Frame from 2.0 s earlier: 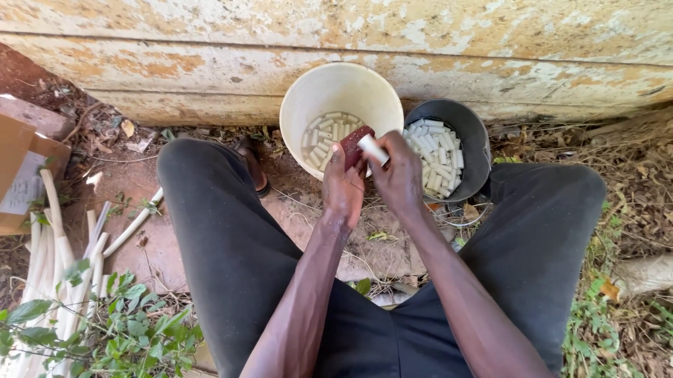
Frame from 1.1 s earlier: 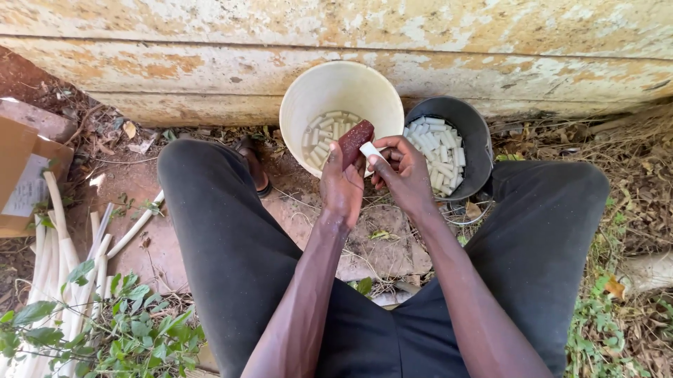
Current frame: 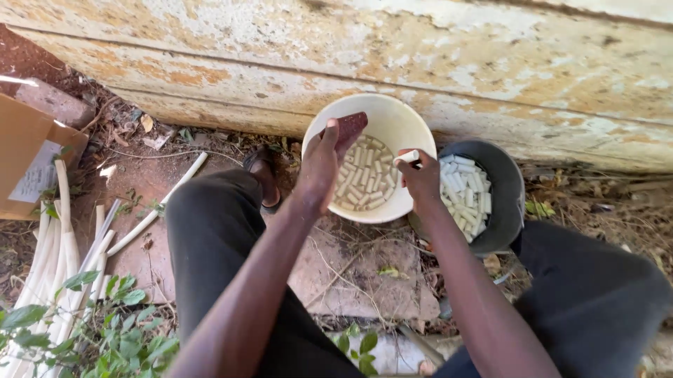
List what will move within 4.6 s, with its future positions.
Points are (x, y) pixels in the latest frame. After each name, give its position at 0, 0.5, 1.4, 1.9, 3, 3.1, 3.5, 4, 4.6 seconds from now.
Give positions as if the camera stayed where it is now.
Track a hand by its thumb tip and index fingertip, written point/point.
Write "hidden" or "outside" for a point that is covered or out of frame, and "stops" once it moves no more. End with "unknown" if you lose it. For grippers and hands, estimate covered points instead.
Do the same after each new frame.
dark red sandpaper: (348, 131) (334, 112) (321, 136) (330, 137) hidden hidden (341, 147) (351, 136) (354, 138)
short white plastic tube: (407, 158) (358, 184) (343, 132) (360, 150) (361, 135) (357, 135) (376, 143) (391, 156) (381, 145)
left hand: (337, 122)/(352, 130) (326, 94)/(332, 116) (309, 120)/(311, 138) (319, 123)/(329, 137) (331, 144)/(341, 149) (339, 151)/(349, 155) (357, 147)/(363, 145) (356, 136)/(363, 137) (359, 135)/(362, 138)
right hand: (399, 162)/(400, 158) (357, 176)/(358, 180) (346, 116)/(331, 129) (352, 153)/(348, 156) (360, 125)/(347, 140) (348, 127)/(341, 142) (364, 143)/(355, 138) (398, 135)/(375, 151) (383, 148)/(370, 139)

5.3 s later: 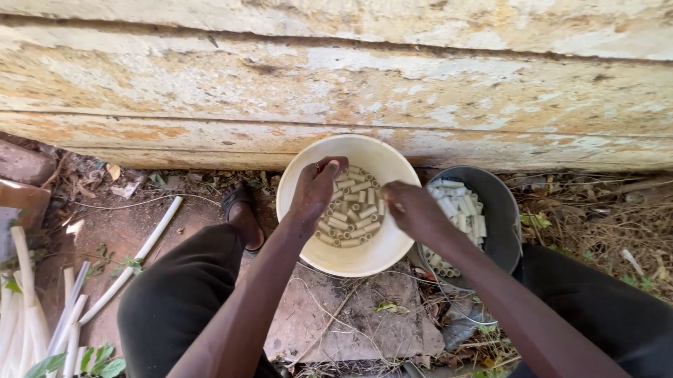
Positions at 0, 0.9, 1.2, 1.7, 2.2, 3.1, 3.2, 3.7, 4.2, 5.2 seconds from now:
dark red sandpaper: (333, 164) (315, 164) (324, 174) (343, 208) (372, 261) (367, 267) (367, 265) (371, 259) (365, 258) (380, 257)
short white plastic tube: hidden hidden (364, 182) (381, 220) (403, 260) (403, 266) (403, 263) (403, 248) (392, 266) (408, 276)
left hand: (334, 164)/(346, 163) (317, 161)/(333, 155) (324, 167)/(335, 169) (373, 208)/(374, 206) (352, 274)/(371, 249) (360, 282)/(357, 255) (362, 280)/(360, 251) (352, 269)/(364, 241) (347, 266)/(369, 238) (354, 269)/(375, 246)
right hand: (393, 202)/(382, 188) (366, 203)/(359, 207) (371, 184)/(361, 186) (386, 227)/(375, 230) (421, 260)/(401, 242) (396, 270)/(391, 252) (401, 262)/(396, 247) (388, 256)/(379, 264) (387, 262)/(384, 263) (394, 278)/(390, 275)

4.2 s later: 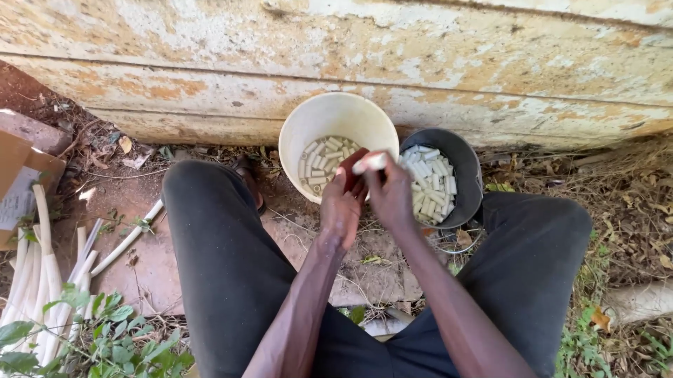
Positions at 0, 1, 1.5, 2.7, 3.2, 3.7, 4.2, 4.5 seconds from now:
short white plastic tube: (370, 164) (380, 165) (371, 174) (378, 177) (389, 179) (368, 174) (364, 178) (376, 173)
left hand: (340, 168)/(356, 157) (344, 171)/(360, 163) (337, 173)/(358, 158) (331, 169)/(358, 158) (326, 171)/(350, 158) (340, 171)/(356, 156) stops
right hand: (367, 161)/(365, 162) (371, 166)/(368, 166) (362, 174)/(360, 169) (374, 175)/(368, 173) (402, 176)/(389, 166) (368, 164)/(367, 167) (358, 169)/(361, 168) (370, 169)/(365, 171)

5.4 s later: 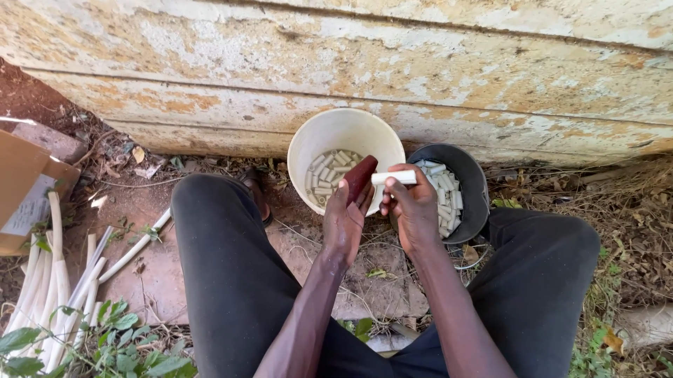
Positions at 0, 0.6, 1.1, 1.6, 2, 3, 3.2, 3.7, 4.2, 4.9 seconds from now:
short white plastic tube: (394, 178) (367, 184) (384, 168) (386, 165) (387, 166) (393, 176) (391, 176) (377, 173) (383, 171) (390, 179)
right hand: (389, 180)/(392, 170) (366, 180)/(366, 173) (371, 175)/(372, 167) (376, 169)/(375, 162) (375, 174)/(375, 166) (391, 183)/(396, 168) (391, 181)/(395, 165) (365, 177)/(366, 167) (372, 174)/(374, 168) (384, 179)/(388, 169)

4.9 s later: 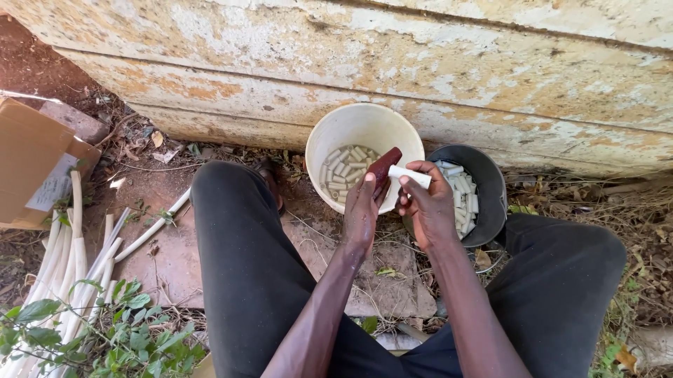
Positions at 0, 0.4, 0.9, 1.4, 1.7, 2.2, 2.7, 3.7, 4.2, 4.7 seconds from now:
dark red sandpaper: (382, 169) (382, 173) (383, 176) (380, 179) (381, 178) (380, 173) (385, 175) (378, 176) (379, 174) (368, 171)
short white plastic tube: (409, 177) (403, 171) (407, 172) (399, 179) (396, 184) (412, 181) (412, 171) (394, 178) (386, 186) (426, 169)
left hand: (371, 177)/(382, 162) (374, 177)/(386, 158) (372, 178)/(388, 161) (373, 178)/(387, 163) (373, 178)/(388, 161) (361, 174)/(378, 166) (369, 175)/(385, 165) (371, 179)/(381, 169) (363, 176)/(375, 169) (349, 179)/(361, 168)
right hand: (404, 177)/(408, 167) (392, 173)/(395, 164) (387, 175)/(393, 171) (395, 174)/(395, 171) (390, 180)/(393, 176) (402, 179)/(403, 172) (395, 173)/(400, 166) (391, 171)/(392, 173) (383, 179)/(384, 179) (434, 165)/(429, 160)

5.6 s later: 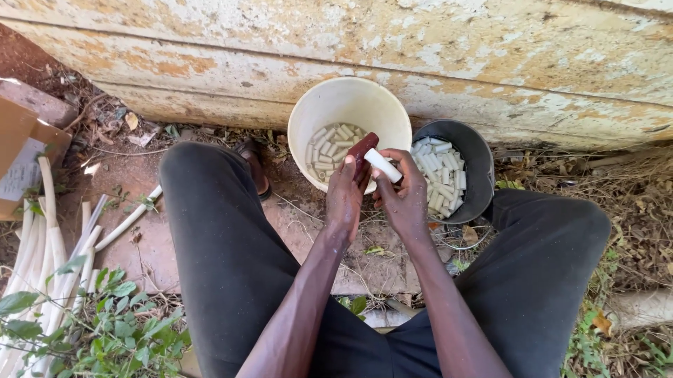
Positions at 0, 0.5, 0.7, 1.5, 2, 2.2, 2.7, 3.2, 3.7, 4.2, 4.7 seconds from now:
dark red sandpaper: (361, 154) (364, 158) (364, 158) (375, 124) (372, 119) (374, 118) (375, 117) (378, 121) (378, 123) (378, 117) (378, 114)
short white plastic tube: (383, 165) (387, 166) (378, 179) (390, 132) (396, 121) (396, 125) (396, 129) (400, 128) (403, 127) (414, 124) (407, 122)
left hand: (349, 159)/(360, 147) (350, 160)/(369, 150) (348, 160)/(365, 150) (356, 123)/(372, 124) (357, 116)/(370, 119) (361, 115)/(369, 113) (370, 120)/(375, 115) (378, 132)/(391, 118) (379, 132)/(394, 114) (371, 126)/(388, 112) (379, 128)/(395, 107)
right hand: (379, 168)/(380, 152) (374, 166)/(377, 161) (381, 160)/(385, 155) (378, 133)/(379, 125) (395, 117)/(396, 110) (395, 123)/(394, 114) (387, 128)/(394, 116) (392, 121)/(397, 112) (393, 124)/(398, 122) (404, 120)/(403, 117) (402, 122)/(401, 117)

